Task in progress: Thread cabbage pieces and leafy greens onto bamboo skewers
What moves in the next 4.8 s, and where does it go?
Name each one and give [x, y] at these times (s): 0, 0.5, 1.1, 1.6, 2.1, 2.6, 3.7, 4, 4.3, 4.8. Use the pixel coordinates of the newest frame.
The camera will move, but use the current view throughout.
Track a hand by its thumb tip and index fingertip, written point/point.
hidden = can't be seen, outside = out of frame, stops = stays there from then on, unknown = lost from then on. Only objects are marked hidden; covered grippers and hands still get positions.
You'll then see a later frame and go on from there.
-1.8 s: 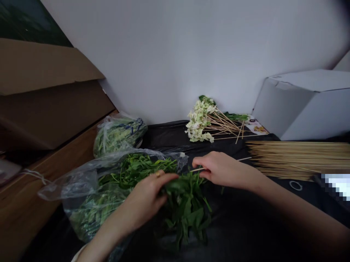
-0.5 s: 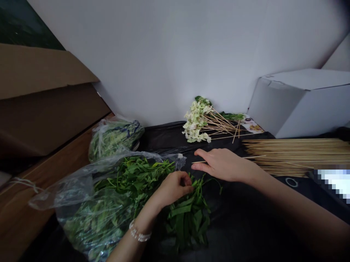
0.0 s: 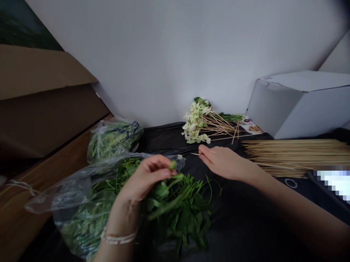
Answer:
bamboo skewer: [221, 159] [218, 162] [217, 164] [217, 164] [218, 171] [229, 149] [213, 162] stops
leafy green stem: [163, 189] [182, 181] [181, 180] [181, 180] [183, 180] [196, 138] [190, 181] stops
left hand: [174, 173]/[172, 167] [185, 169]/[184, 165] [184, 169]/[182, 164] [183, 169]/[182, 165] [185, 170]/[182, 167] [190, 179]/[184, 187] [178, 166]/[175, 163] stops
right hand: [200, 156]/[202, 157] [198, 161]/[191, 164] [197, 164]/[192, 168] [196, 165]/[192, 169] [191, 168]/[191, 173] [206, 138]/[202, 139] [201, 164]/[194, 169] [198, 163]/[191, 167] stops

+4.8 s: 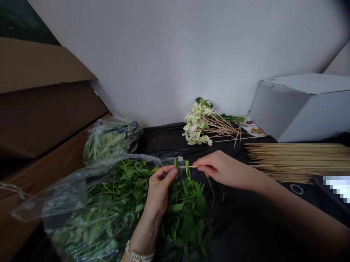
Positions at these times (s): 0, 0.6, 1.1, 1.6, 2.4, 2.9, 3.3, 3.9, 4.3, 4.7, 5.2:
bamboo skewer: [214, 167] [211, 172] [230, 153] [232, 153] [232, 153] [232, 155] [204, 178] [216, 175] [214, 165] stops
leafy green stem: [189, 186] [187, 187] [203, 153] [204, 151] [204, 156] [205, 160] [188, 196] [202, 192] [194, 183] stops
leafy green stem: [176, 183] [181, 186] [193, 152] [194, 149] [197, 152] [197, 152] [183, 195] [198, 193] [187, 182] stops
leafy green stem: hidden hidden hidden hidden [186, 190] [176, 190] [171, 176] [167, 177] [172, 180] stops
left hand: [178, 170]/[175, 167] [184, 174]/[181, 172] [182, 171]/[183, 170] [188, 187]/[188, 188] [183, 175]/[180, 175] [175, 169]/[171, 162] [173, 157]/[171, 155] [170, 154]/[167, 150] [177, 163]/[174, 159] [176, 164]/[173, 160] [176, 165]/[171, 161]
right hand: [201, 168]/[193, 174] [194, 172]/[195, 182] [210, 140]/[208, 146] [211, 137]/[209, 142] [210, 138]/[208, 144] [211, 139]/[208, 146] [191, 185]/[192, 191] [206, 177]/[207, 185] [196, 163]/[196, 171] [197, 163]/[197, 171] [199, 162]/[202, 172]

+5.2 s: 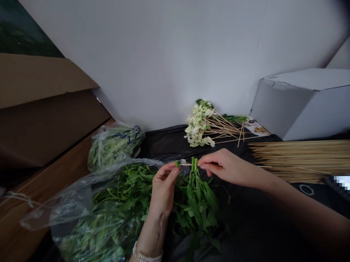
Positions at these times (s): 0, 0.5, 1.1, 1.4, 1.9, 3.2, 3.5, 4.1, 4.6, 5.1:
bamboo skewer: [218, 166] [218, 166] [217, 170] [216, 169] [216, 172] [236, 152] [242, 153] [220, 164] [218, 167] [218, 167]
leafy green stem: [200, 186] [199, 187] [198, 187] [197, 187] [196, 190] [202, 150] [208, 150] [200, 183] stops
leafy green stem: [192, 185] [192, 186] [191, 186] [190, 187] [191, 189] [195, 148] [198, 146] [193, 182] [192, 185] [192, 184]
leafy green stem: [177, 185] [177, 185] [177, 185] [178, 186] [186, 189] [198, 145] [203, 143] hidden hidden hidden
left hand: [179, 169]/[174, 165] [179, 169]/[174, 165] [180, 170]/[174, 169] [177, 168]/[169, 163] [184, 170]/[176, 160] [184, 169]/[180, 161] [179, 168]/[175, 164] stops
right hand: [202, 165]/[206, 175] [202, 167]/[206, 177] [201, 169]/[207, 178] [199, 169]/[205, 179] [198, 170]/[204, 181] [213, 139]/[208, 141] [221, 136]/[216, 140] [206, 163]/[205, 173] [205, 167]/[206, 177] [206, 168]/[206, 178]

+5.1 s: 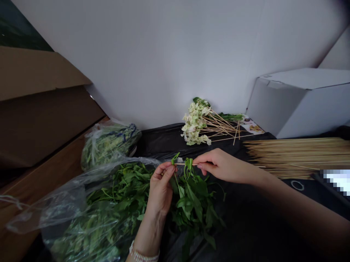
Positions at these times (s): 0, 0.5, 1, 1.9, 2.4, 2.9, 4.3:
leafy green stem: [177, 180] [178, 183] [178, 186] [183, 183] [188, 182] [186, 183] [185, 185]
left hand: [175, 167]/[170, 164] [178, 169]/[172, 167] [177, 169]/[173, 168] [181, 171]/[178, 167] [178, 168]/[178, 163] [175, 168]/[173, 165] [174, 168]/[170, 164]
right hand: [201, 166]/[202, 176] [201, 167]/[203, 177] [199, 168]/[202, 178] [198, 163]/[195, 171] [202, 164]/[199, 171] [201, 165]/[201, 175] [199, 167]/[200, 177]

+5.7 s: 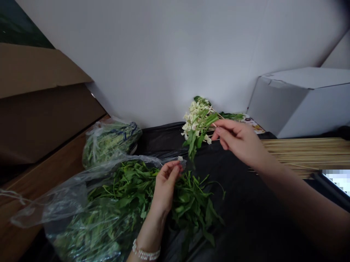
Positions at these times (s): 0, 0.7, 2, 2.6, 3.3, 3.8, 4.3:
bamboo skewer: [234, 146] [231, 149] [211, 165] [210, 167] [208, 167] [206, 169] [193, 153]
leafy green stem: [201, 137] [199, 142] [194, 182] [192, 183] [187, 183] [181, 181] [161, 173]
leafy green stem: hidden [189, 194] [174, 181] [175, 182] [170, 181] [166, 176] [146, 171]
left hand: [180, 167]/[180, 164] [193, 183]/[192, 184] [174, 165]/[172, 161] [177, 167]/[173, 163] [177, 166]/[180, 165] [186, 171]/[188, 170] [173, 168]/[172, 165]
right hand: [214, 130]/[209, 128] [210, 134]/[204, 134] [200, 164]/[199, 174] [197, 166]/[194, 175] [196, 167]/[192, 173] [195, 168]/[191, 173] [211, 151]/[213, 158]

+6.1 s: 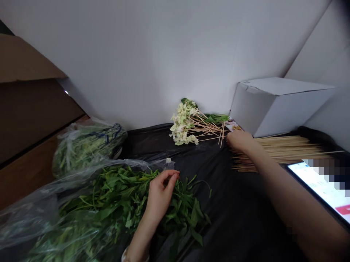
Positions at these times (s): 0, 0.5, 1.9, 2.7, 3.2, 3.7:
bamboo skewer: hidden [228, 151] [200, 158] [202, 164] [199, 168] [198, 157]
leafy green stem: hidden hidden [164, 184] [161, 182] [170, 185] [174, 173]
left hand: [177, 174]/[180, 174] [178, 182]/[176, 172] [158, 167]/[159, 160] [161, 169]/[161, 166] [172, 173]/[172, 173] [169, 170]/[171, 166]

